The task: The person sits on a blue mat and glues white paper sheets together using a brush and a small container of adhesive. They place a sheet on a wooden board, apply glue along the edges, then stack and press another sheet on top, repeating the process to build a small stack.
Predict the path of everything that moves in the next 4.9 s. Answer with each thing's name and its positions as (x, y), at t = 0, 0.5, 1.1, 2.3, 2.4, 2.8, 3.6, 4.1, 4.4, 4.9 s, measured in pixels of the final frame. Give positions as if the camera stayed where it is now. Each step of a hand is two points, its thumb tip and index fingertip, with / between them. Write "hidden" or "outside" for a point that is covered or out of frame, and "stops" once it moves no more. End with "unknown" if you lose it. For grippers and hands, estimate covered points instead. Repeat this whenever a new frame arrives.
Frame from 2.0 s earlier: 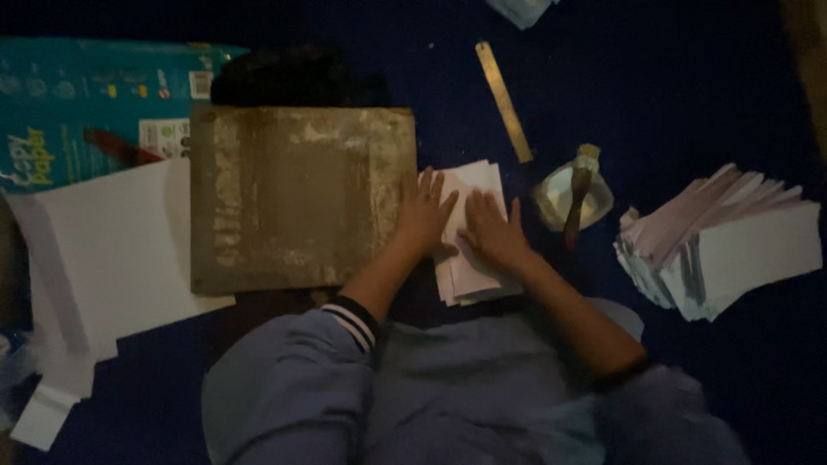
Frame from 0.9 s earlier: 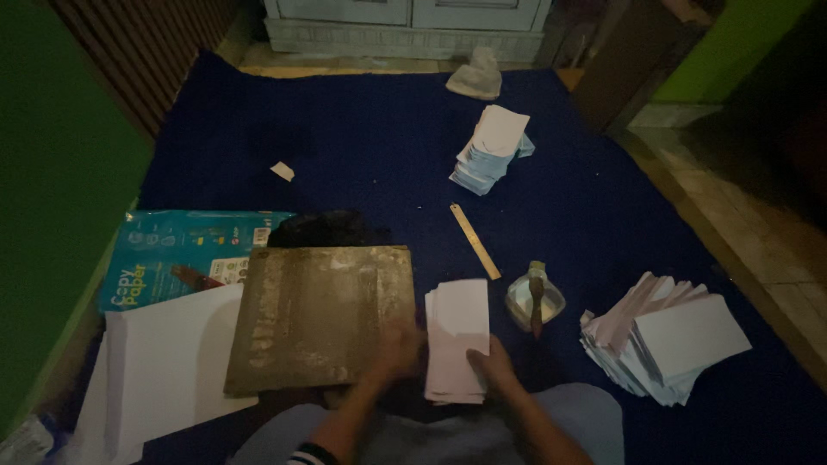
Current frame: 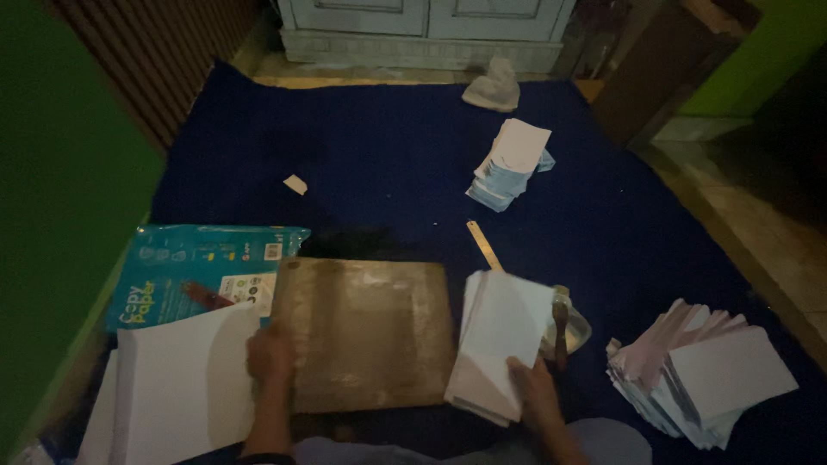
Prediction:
wooden board: (363, 333) (410, 345) (422, 342) (422, 342) (422, 342) (422, 342) (420, 342) (418, 346) (422, 341) (435, 342)
stack of folded white papers: (500, 345) (485, 345) (410, 340) (393, 354) (391, 352) (392, 341) outside (724, 347) (735, 353) (719, 359)
black plastic bag: (355, 245) (406, 252) stops
left hand: (273, 320)/(268, 339) (342, 337)/(332, 342) (390, 344)/(372, 312) (348, 355)/(343, 356) (347, 355)/(340, 352) (349, 344)/(345, 332) (338, 340)/(319, 329) (340, 347)/(324, 339) (347, 338)/(335, 329) (358, 341)/(355, 330)
right hand: (514, 364)/(512, 350) (503, 356)/(497, 344) (434, 350)/(434, 333) (335, 371)/(342, 338) (349, 368)/(358, 333) (423, 353)/(446, 310) (804, 338)/outside (756, 373)/(750, 374) (715, 366)/(751, 356) (512, 371)/(519, 355)

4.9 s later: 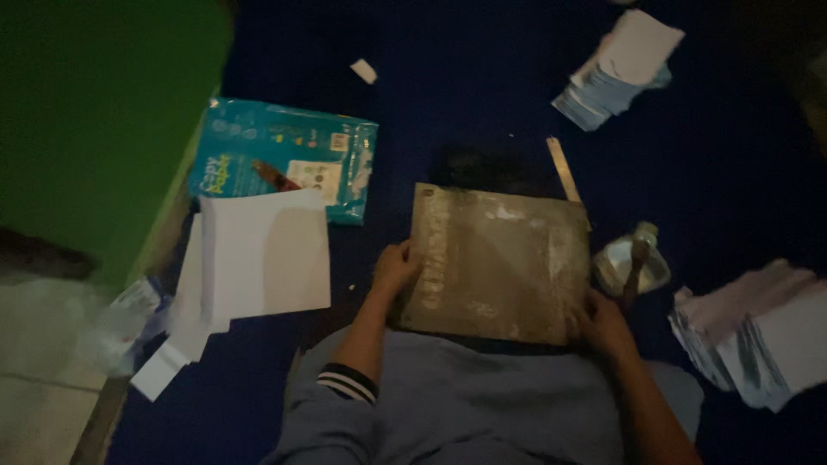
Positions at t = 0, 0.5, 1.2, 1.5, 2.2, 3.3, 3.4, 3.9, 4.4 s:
white paper sheet: (266, 254) (261, 257) (329, 218) stops
left hand: (419, 252)/(415, 240) (324, 277)/(283, 253) (372, 230)/(365, 232) (380, 253)/(364, 245) (383, 264)/(361, 248) (363, 240)/(360, 243) (366, 243)/(359, 247) (369, 240)/(363, 242) (359, 239)/(355, 247)
right hand: (573, 307)/(580, 293) (564, 307)/(582, 293) (545, 306)/(569, 291) (551, 295)/(577, 282) (553, 294)/(578, 278) (553, 291)/(565, 274) (553, 290)/(557, 272) (550, 290)/(552, 282) (521, 338)/(542, 280)

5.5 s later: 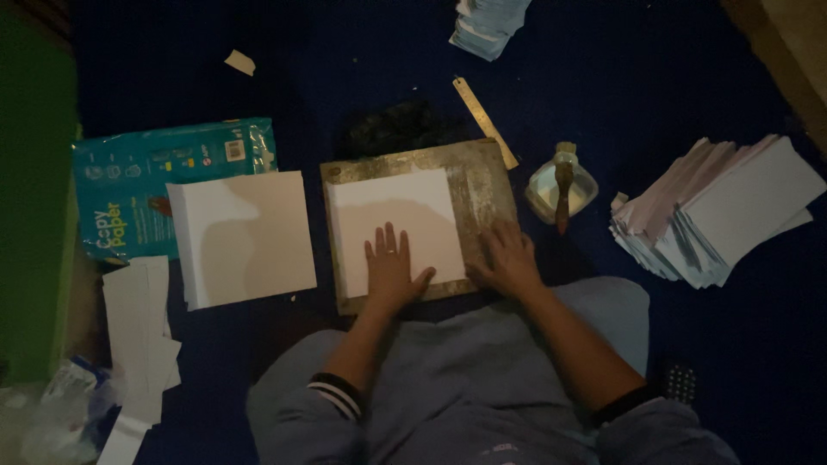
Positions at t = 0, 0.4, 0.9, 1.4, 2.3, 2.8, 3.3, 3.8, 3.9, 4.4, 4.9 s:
left hand: (432, 272)/(400, 231) (446, 272)/(415, 230) (325, 249)/(299, 222) (324, 266)/(286, 240) (280, 262)/(276, 252) (298, 255)/(293, 246) (302, 254)/(298, 256) (301, 264)/(288, 254) (297, 267)/(289, 252) (294, 258)/(289, 246) (289, 247)/(283, 236)
right hand: (469, 265)/(483, 228) (466, 266)/(464, 236) (465, 272)/(462, 243) (466, 270)/(462, 242) (464, 269)/(461, 240) (465, 270)/(461, 242) (464, 272)/(461, 242) (464, 269)/(462, 240) (465, 269)/(462, 241) (464, 269)/(462, 243) (460, 308)/(460, 242)

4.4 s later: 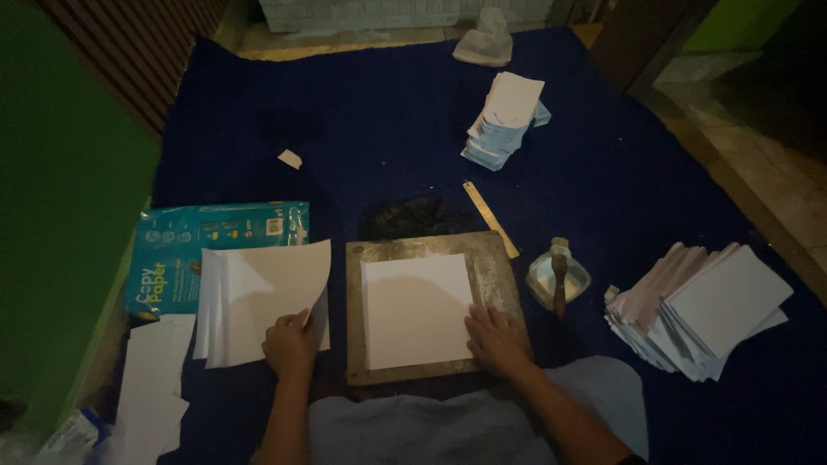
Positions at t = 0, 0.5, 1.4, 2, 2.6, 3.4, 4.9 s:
white paper sheet: (269, 305) (265, 303) (340, 300) (401, 321) stops
left hand: (309, 325)/(305, 313) (307, 313)/(302, 303) (384, 327)/(391, 297) (444, 358)/(445, 333) (441, 349)/(420, 310) (441, 354)/(415, 315) (454, 357)/(428, 316)
right hand: (471, 345)/(469, 318) (467, 384)/(467, 317) (470, 377)/(467, 317) (454, 369)/(465, 317) (463, 374)/(461, 317) (459, 352)/(465, 313) (478, 345)/(470, 322)

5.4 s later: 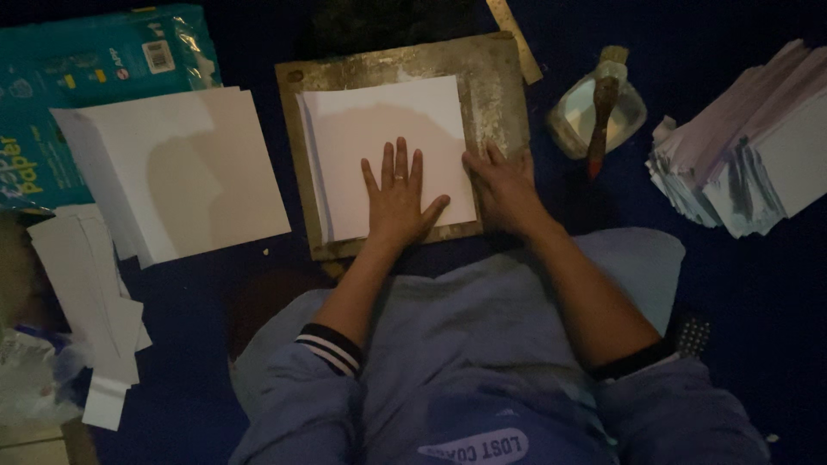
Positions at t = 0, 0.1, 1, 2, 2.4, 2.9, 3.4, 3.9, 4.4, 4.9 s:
white paper sheet: (181, 174) (181, 174) (181, 174) (181, 174) (174, 179) (276, 153) (376, 172) (384, 170) stops
left hand: (446, 199)/(416, 150) (446, 199)/(416, 150) (448, 199)/(416, 150) (376, 153)/(364, 131) (283, 206)/(231, 182) (356, 180)/(339, 178) (433, 197)/(402, 162) (430, 193)/(397, 152) stops
right hand: (477, 184)/(467, 157) (476, 181)/(467, 156) (477, 179)/(466, 154) (457, 202)/(451, 172) (457, 203)/(451, 175) (456, 203)/(451, 171) (457, 202)/(450, 176) (467, 197)/(458, 161) (466, 190)/(457, 159) (465, 188)/(455, 159)

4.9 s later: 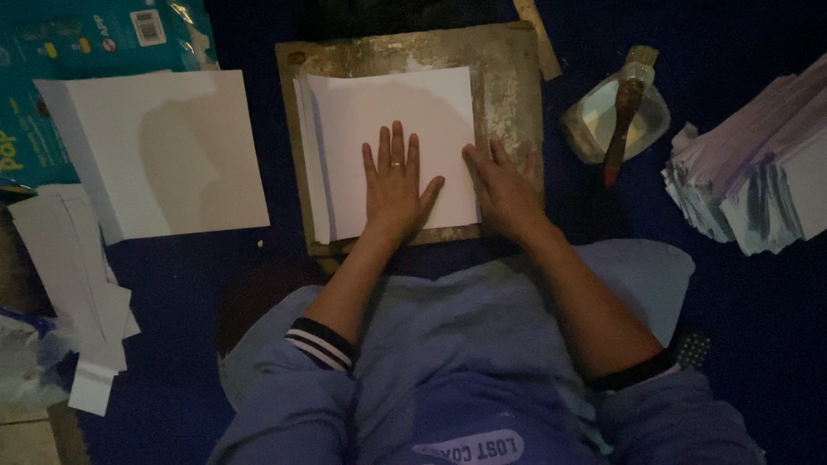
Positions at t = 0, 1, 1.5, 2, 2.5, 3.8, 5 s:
white paper sheet: (158, 155) (158, 155) (158, 155) (157, 139) (311, 164) (388, 150) (388, 157)
left hand: (441, 179)/(412, 133) (441, 179)/(410, 132) (414, 159)/(393, 120) (246, 190)/(223, 180) (414, 198)/(416, 167) (427, 189)/(401, 146) (427, 193)/(401, 150)
right hand: (476, 179)/(468, 147) (490, 184)/(467, 149) (464, 195)/(451, 163) (464, 226)/(451, 164) (467, 197)/(451, 162) (479, 203)/(460, 150) (482, 194)/(457, 156)

